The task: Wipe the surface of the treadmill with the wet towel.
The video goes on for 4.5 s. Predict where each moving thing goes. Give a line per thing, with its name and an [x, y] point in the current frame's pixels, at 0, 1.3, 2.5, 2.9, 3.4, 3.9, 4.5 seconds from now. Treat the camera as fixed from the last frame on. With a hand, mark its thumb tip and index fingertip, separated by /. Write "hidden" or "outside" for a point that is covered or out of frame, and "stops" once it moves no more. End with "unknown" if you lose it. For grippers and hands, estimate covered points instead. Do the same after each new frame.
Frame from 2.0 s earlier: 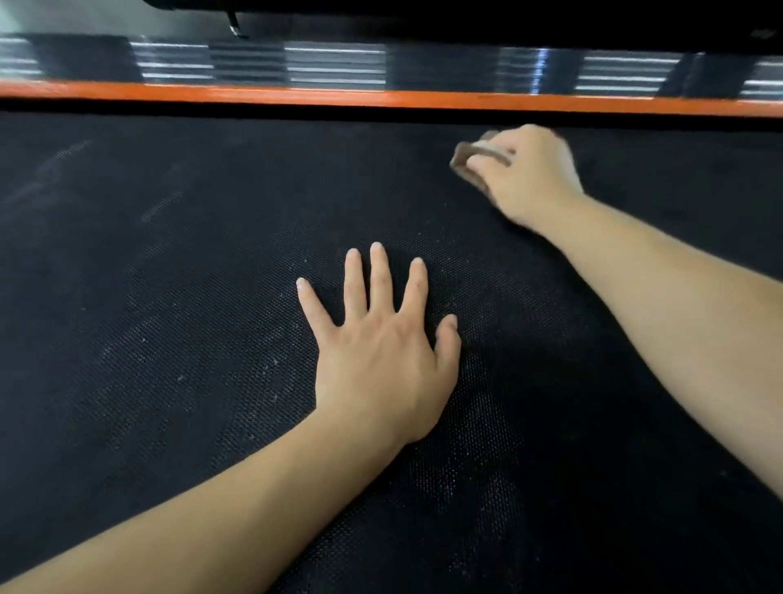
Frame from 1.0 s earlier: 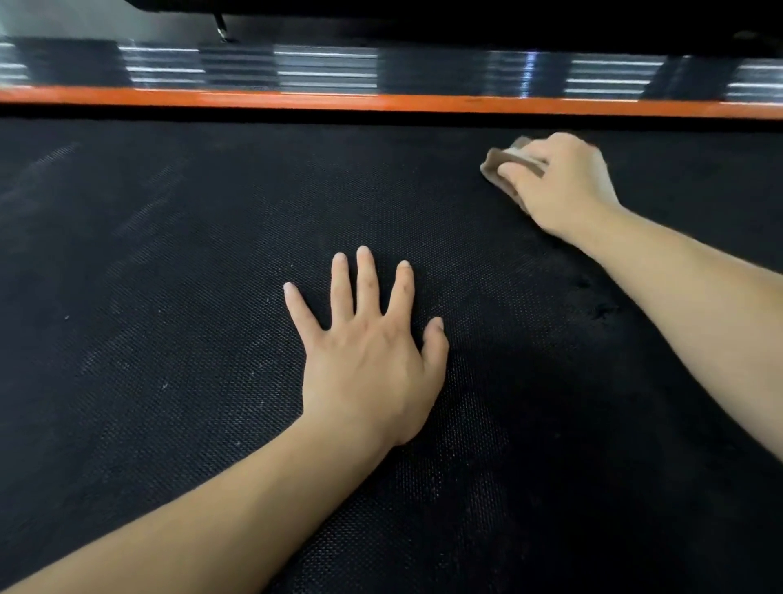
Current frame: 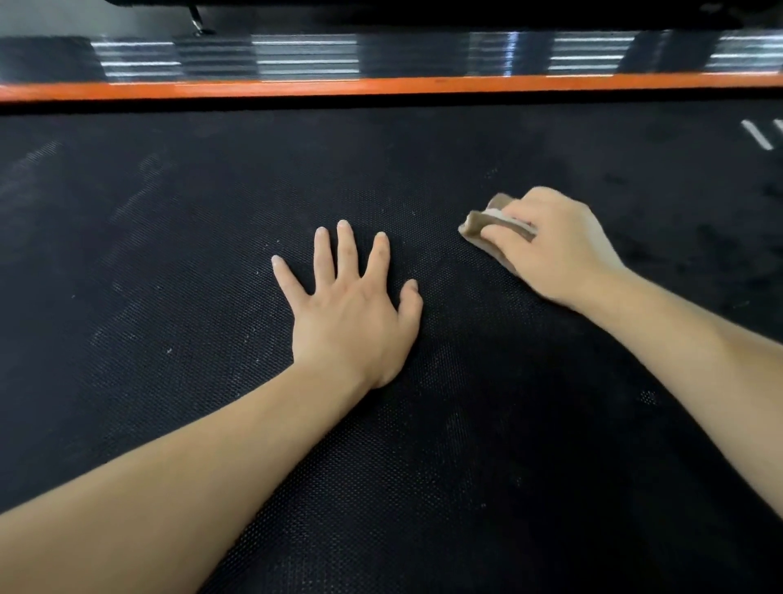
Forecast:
folded gray-brown towel: [497, 225] [541, 361] [672, 438] [713, 462] [708, 487] [666, 310] [630, 290]
left hand: [410, 278]/[377, 229] [412, 285]/[383, 238] [455, 357]/[427, 294] [454, 355]/[428, 293] [505, 345]/[477, 287] [511, 345]/[479, 289] [513, 345]/[477, 289]
right hand: [486, 225]/[497, 243] [526, 370]/[536, 375] [658, 439]/[647, 445] [697, 465]/[702, 486] [691, 520]/[653, 496] [655, 305]/[645, 302] [622, 286]/[616, 287]

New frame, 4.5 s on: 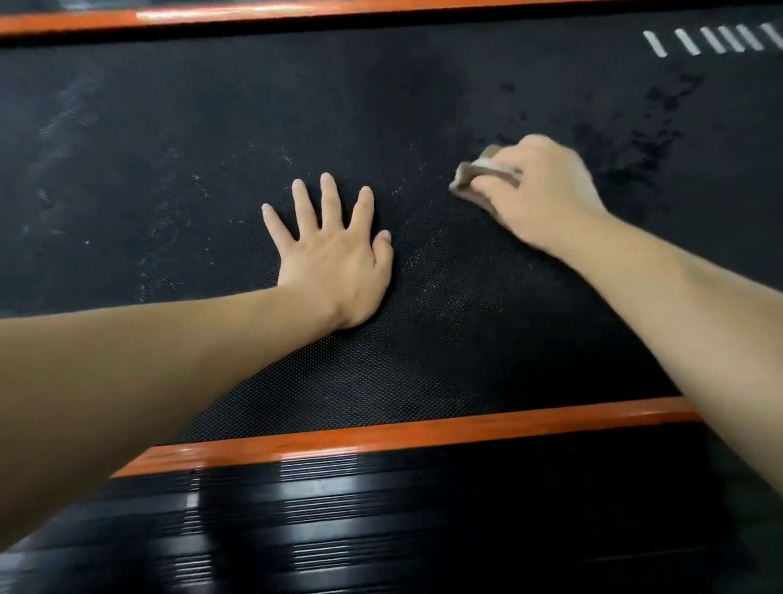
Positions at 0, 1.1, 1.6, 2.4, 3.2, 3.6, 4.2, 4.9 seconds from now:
folded gray-brown towel: [486, 176] [484, 82] [449, 107] [445, 47] [474, 29] [489, 42] [503, 73] [504, 129]
left hand: [382, 228]/[360, 185] [418, 172]/[397, 135] [424, 170]/[400, 131] [428, 170]/[402, 132] [427, 178]/[401, 142] [428, 175]/[401, 138] stops
right hand: [475, 170]/[478, 178] [470, 75]/[470, 91] [441, 106]/[442, 111] [434, 48]/[434, 55] [468, 21]/[469, 36] [481, 42]/[486, 62] [494, 70]/[494, 79] [493, 132]/[495, 142]

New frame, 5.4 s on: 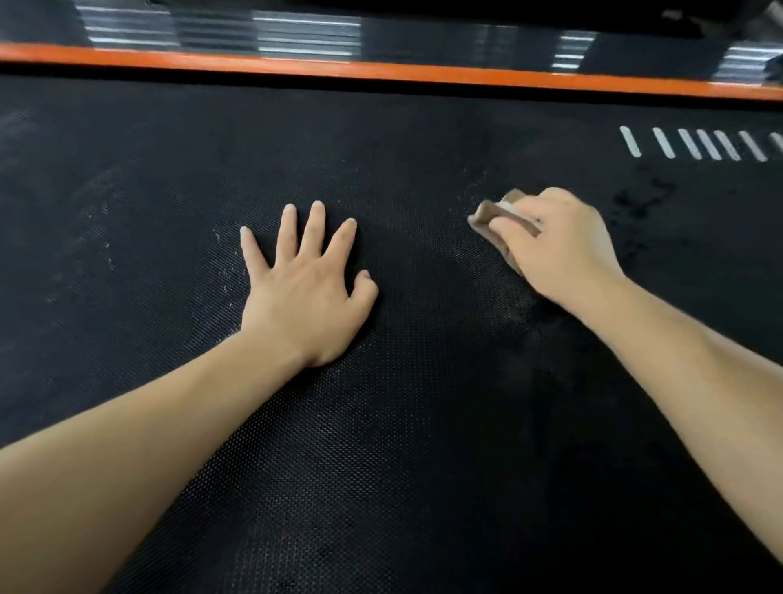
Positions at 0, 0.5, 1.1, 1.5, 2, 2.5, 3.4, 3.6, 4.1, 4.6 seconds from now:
folded gray-brown towel: [504, 217] [477, 305] [551, 303] [558, 367] [557, 520] [625, 403] [547, 283] [567, 226] [531, 210] [531, 146]
left hand: [364, 268]/[346, 218] [363, 270]/[345, 219] [409, 316]/[405, 277] [436, 357]/[415, 289] [431, 353]/[412, 290] [432, 347]/[412, 292] [473, 296]/[452, 246] stops
right hand: [490, 214]/[495, 218] [462, 315]/[455, 296] [538, 301]/[529, 297] [545, 370]/[527, 366] [558, 548]/[535, 529] [608, 404]/[591, 407] [535, 292]/[540, 287] [554, 223]/[560, 219] [526, 210]/[520, 209] [524, 145]/[528, 147]

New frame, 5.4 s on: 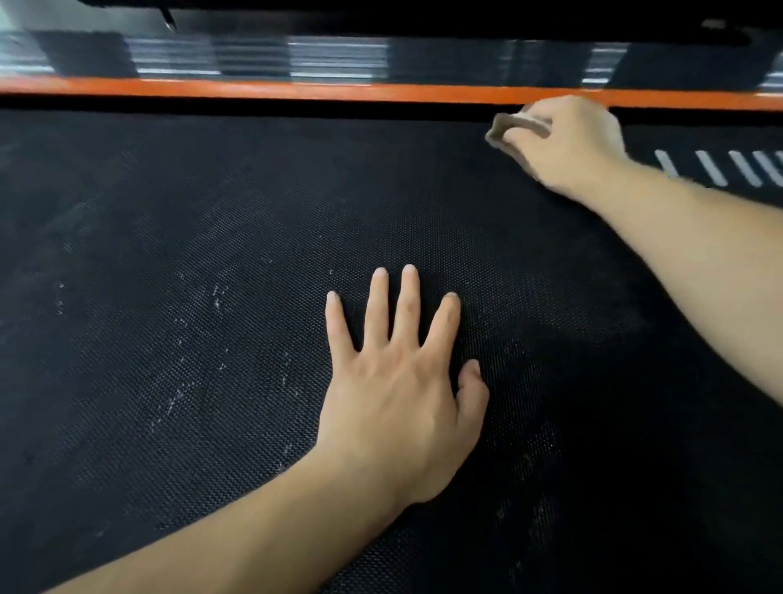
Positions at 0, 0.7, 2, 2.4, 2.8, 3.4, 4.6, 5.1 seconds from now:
folded gray-brown towel: [519, 129] [610, 137] [664, 277] [709, 325] [714, 425] [780, 569] [692, 441] [703, 306]
left hand: [471, 360]/[445, 293] [475, 359]/[449, 287] [474, 361]/[446, 293] [470, 358]/[445, 295] [481, 363]/[445, 292] [554, 448]/[502, 351] [572, 454]/[527, 357] [559, 375]/[519, 302]
right hand: [507, 126]/[512, 132] [602, 130]/[610, 142] [654, 275]/[654, 279] [695, 320]/[694, 318] [702, 430]/[699, 424] [782, 589]/outside [678, 449]/[697, 465] [692, 304]/[701, 328]

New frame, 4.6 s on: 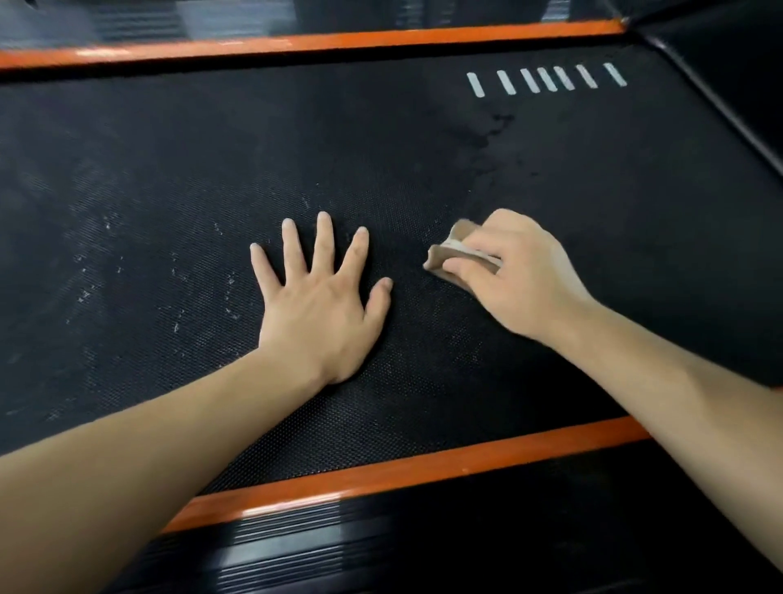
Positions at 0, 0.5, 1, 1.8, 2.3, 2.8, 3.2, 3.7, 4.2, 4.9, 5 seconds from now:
folded gray-brown towel: [462, 255] [473, 172] [452, 157] [444, 83] [430, 56] [437, 57] [489, 57] [468, 112] [499, 116] [502, 156] [485, 177]
left hand: [384, 276]/[359, 225] [379, 232]/[355, 192] [382, 231]/[356, 187] [382, 232]/[355, 189] [381, 239]/[353, 201] [380, 235]/[352, 195] [383, 235]/[354, 195] [384, 230]/[355, 185] [384, 231]/[356, 187] stops
right hand: [451, 260]/[472, 273] [465, 171]/[478, 189] [441, 154]/[450, 164] [434, 80]/[439, 88] [422, 53]/[430, 68] [431, 55]/[436, 63] [479, 53]/[489, 71] [459, 115]/[470, 127] [485, 114]/[492, 132] [489, 153]/[497, 166] [474, 175]/[486, 188]

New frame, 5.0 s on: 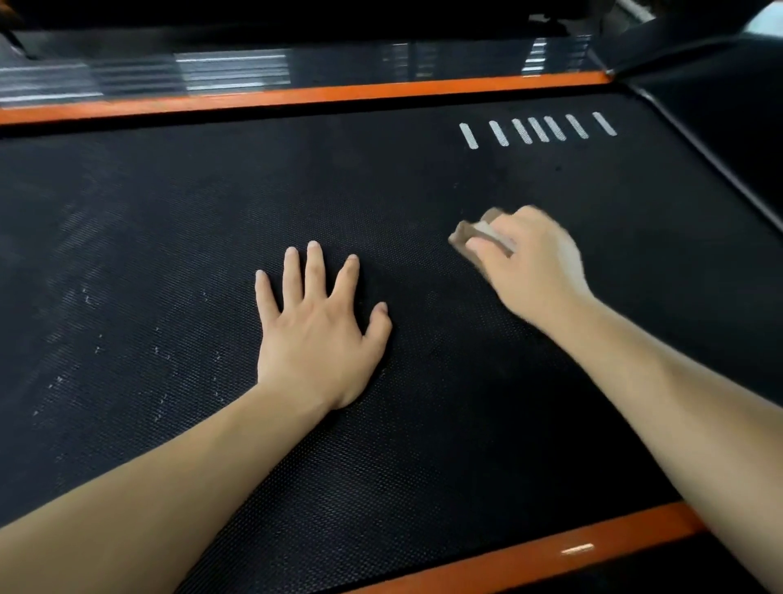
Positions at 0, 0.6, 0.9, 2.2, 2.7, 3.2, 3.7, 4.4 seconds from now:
folded gray-brown towel: [483, 238] [549, 284] [553, 338] [623, 393] [599, 264] [554, 274] [559, 198] [529, 158]
left hand: [382, 302]/[351, 254] [379, 302]/[349, 255] [378, 302]/[347, 255] [469, 334]/[439, 284] [469, 336]/[440, 286] [479, 337]/[442, 280] [486, 286]/[452, 239] [492, 279]/[454, 229]
right hand: [472, 237]/[484, 248] [537, 282]/[545, 306] [546, 337]/[549, 349] [607, 405]/[622, 419] [592, 260]/[588, 262] [544, 281]/[562, 298] [548, 199]/[561, 220] [521, 156]/[525, 170]

